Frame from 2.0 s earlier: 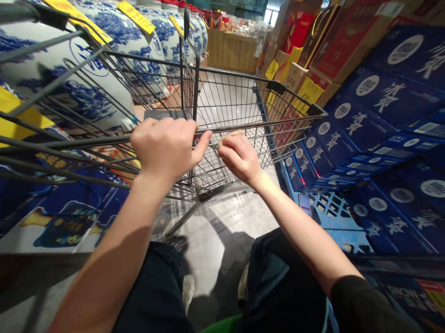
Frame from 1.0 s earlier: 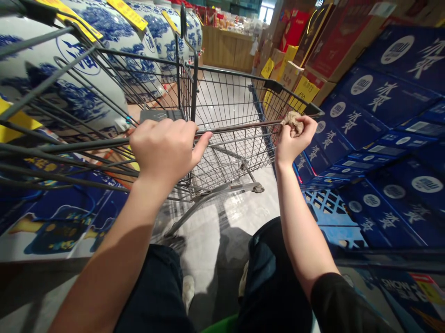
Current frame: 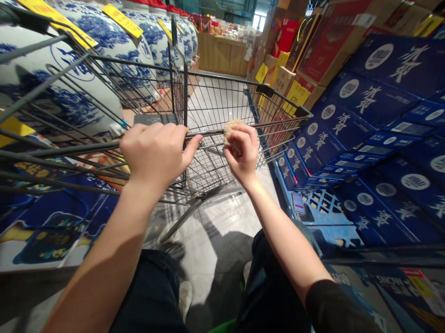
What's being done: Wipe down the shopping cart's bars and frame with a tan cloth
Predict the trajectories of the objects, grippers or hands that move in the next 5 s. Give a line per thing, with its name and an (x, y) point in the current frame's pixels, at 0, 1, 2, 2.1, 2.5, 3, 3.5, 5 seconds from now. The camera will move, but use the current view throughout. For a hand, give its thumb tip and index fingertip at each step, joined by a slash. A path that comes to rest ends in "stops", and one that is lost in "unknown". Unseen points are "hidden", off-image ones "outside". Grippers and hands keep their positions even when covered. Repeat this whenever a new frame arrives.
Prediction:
crumpled tan cloth: (234, 132) (239, 140) (264, 130) (265, 132) (253, 133) (248, 135) (232, 143) (255, 134)
left hand: (198, 140)/(194, 140) (199, 138)/(199, 139) (184, 132)/(182, 144) (190, 133)/(192, 139) (197, 134)/(199, 133) (196, 135)/(201, 131) (200, 136)/(203, 133) (199, 144)/(208, 137)
right hand: (231, 144)/(231, 138) (235, 149)/(232, 145) (260, 135)/(264, 128) (260, 136)/(264, 129) (248, 138)/(251, 132) (247, 139)/(251, 133) (227, 146)/(227, 143) (250, 140)/(252, 134)

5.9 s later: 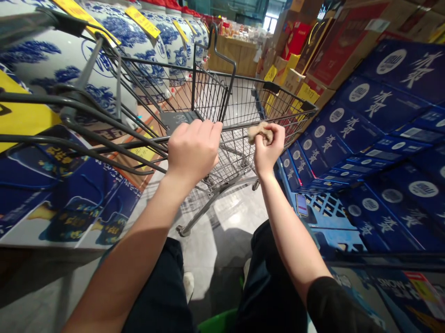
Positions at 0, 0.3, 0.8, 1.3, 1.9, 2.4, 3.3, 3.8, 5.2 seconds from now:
metal wire shopping cart: (210, 117) (211, 118) (213, 118) (215, 119) (215, 119) (215, 120) (213, 119) (215, 121) (207, 132)
crumpled tan cloth: (261, 133) (236, 144) (238, 144) (255, 139) (244, 144) (254, 139) (260, 135) (247, 138) (221, 151)
left hand: (213, 136)/(222, 131) (212, 136)/(222, 130) (217, 134)/(223, 128) (219, 134)/(227, 130) (220, 135)/(226, 131) (219, 136)/(227, 132) (216, 135)/(226, 130) (206, 134)/(227, 120) (185, 133)/(199, 135)
right hand: (259, 138)/(261, 132) (236, 144)/(234, 139) (234, 145)/(232, 141) (253, 141)/(253, 136) (238, 146)/(238, 140) (250, 143)/(250, 137) (260, 140)/(263, 132) (246, 141)/(245, 135) (221, 154)/(218, 149)

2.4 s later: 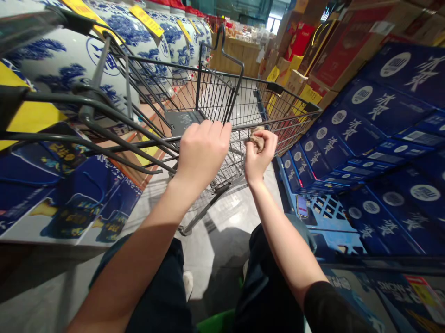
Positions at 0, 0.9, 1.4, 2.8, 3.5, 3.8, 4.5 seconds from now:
metal wire shopping cart: (219, 119) (217, 119) (219, 120) (210, 131) (230, 139) (228, 138) (226, 139)
crumpled tan cloth: (257, 139) (262, 136) (250, 138) (224, 151) (225, 144) (215, 143) (206, 146)
left hand: (222, 135)/(230, 132) (219, 134)/(229, 129) (210, 133)/(231, 119) (189, 132)/(202, 135) (122, 104)/(117, 98) (133, 107)/(128, 93) (137, 105)/(136, 90)
right hand: (252, 143)/(253, 137) (263, 140)/(265, 133) (248, 141)/(248, 135) (224, 154)/(221, 148) (215, 150)/(214, 143) (210, 148)/(210, 141) (207, 149)/(204, 142)

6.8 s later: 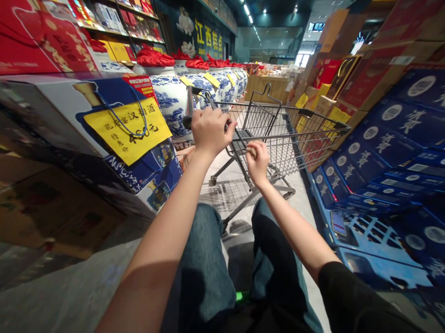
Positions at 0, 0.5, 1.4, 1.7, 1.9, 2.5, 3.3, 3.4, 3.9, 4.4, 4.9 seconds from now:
crumpled tan cloth: (252, 151) (234, 150) (209, 116) (219, 137) (215, 122) (232, 138) (225, 131) (230, 134) (232, 135) (213, 131) (217, 136)
left hand: (236, 124)/(231, 126) (235, 124)/(231, 126) (198, 112)/(203, 121) (196, 109)/(203, 119) (201, 112)/(203, 119) (203, 114)/(202, 120) (202, 111)/(199, 118) (202, 111)/(200, 118) (203, 112)/(201, 119) (204, 115)/(203, 122) (206, 115)/(205, 122)
right hand: (255, 151)/(252, 147) (233, 161)/(227, 162) (214, 131)/(206, 131) (219, 152)/(213, 153) (216, 135)/(210, 135) (232, 146)/(227, 147) (234, 142)/(223, 139) (237, 146)/(226, 143) (239, 146)/(230, 144) (224, 141)/(213, 139) (224, 150)/(216, 148)

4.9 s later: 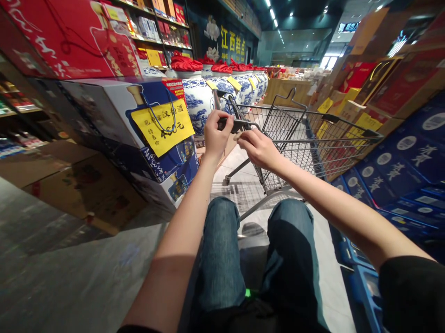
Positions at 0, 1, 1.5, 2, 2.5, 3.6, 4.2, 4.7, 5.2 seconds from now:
crumpled tan cloth: (239, 135) (246, 129) (247, 132) (254, 128) (247, 117) (233, 123) (239, 127) (220, 119) (241, 126)
left hand: (232, 115)/(230, 122) (231, 113)/(227, 120) (226, 110)/(223, 117) (226, 111)/(223, 116) (226, 113)/(224, 118) (208, 112)/(225, 109) (205, 112)/(226, 111) (201, 110)/(220, 110) (203, 109)/(223, 114)
right hand: (245, 148)/(236, 147) (250, 145)/(242, 144) (250, 142)/(245, 144) (258, 138)/(250, 140) (251, 132)/(245, 133) (236, 128)/(231, 131) (237, 136)/(232, 138) (218, 129)/(214, 132) (240, 133)/(233, 135)

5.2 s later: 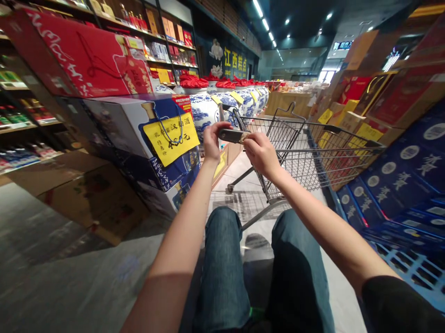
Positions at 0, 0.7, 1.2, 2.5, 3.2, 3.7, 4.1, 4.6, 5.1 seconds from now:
metal wire shopping cart: (289, 153) (288, 155) (290, 155) (294, 153) (294, 159) stops
crumpled tan cloth: (245, 138) (245, 134) (250, 142) (247, 138) (230, 134) (228, 133) (233, 137) stops
left hand: (210, 123)/(228, 127) (210, 125)/(228, 131) (213, 125)/(228, 126) (243, 141)/(242, 134) (227, 141)/(236, 135) (227, 143)/(237, 139) (231, 151)/(240, 150) (229, 146)/(237, 145) (227, 145)/(236, 141)
right hand: (243, 144)/(237, 146) (243, 146)/(237, 147) (246, 150)/(242, 152) (262, 153)/(265, 153) (247, 151)/(253, 158) (250, 148)/(251, 156) stops

